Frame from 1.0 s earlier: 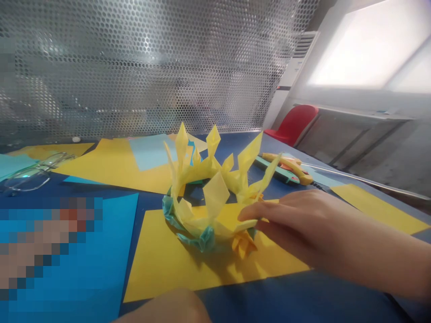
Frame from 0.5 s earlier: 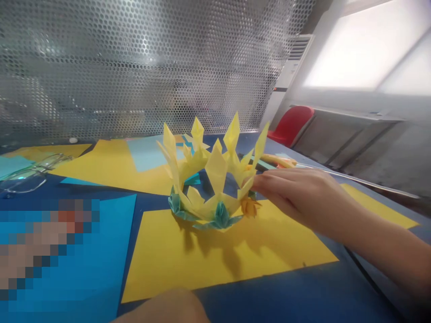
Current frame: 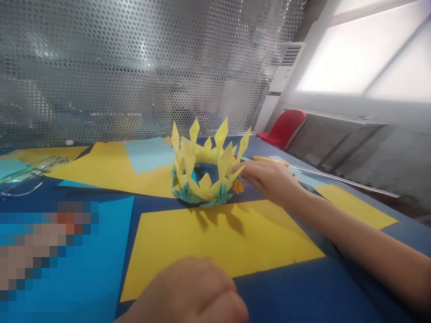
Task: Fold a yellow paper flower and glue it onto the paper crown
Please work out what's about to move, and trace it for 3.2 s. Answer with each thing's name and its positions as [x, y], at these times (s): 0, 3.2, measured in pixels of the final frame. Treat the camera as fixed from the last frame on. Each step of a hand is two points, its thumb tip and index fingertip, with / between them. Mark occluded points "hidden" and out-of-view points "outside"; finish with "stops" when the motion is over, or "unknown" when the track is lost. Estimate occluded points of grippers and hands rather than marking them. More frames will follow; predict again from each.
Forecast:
left hand: [226, 317]/outside [163, 306]/[160, 220]
right hand: [245, 170]/[234, 176] [215, 298]/[195, 226]

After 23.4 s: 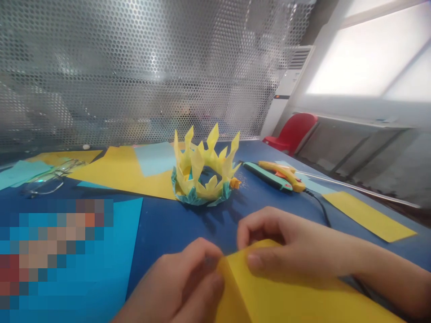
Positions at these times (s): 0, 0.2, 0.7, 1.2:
rectangular yellow paper sheet: [283, 296] [271, 297] [252, 292] [252, 293]
left hand: [239, 276]/[230, 276] [216, 259]/[221, 258] [213, 257]/[213, 261] [217, 263]/[214, 263]
right hand: [241, 274]/[246, 262] [229, 262]/[235, 265] [219, 249]/[220, 260] [222, 254]/[225, 264]

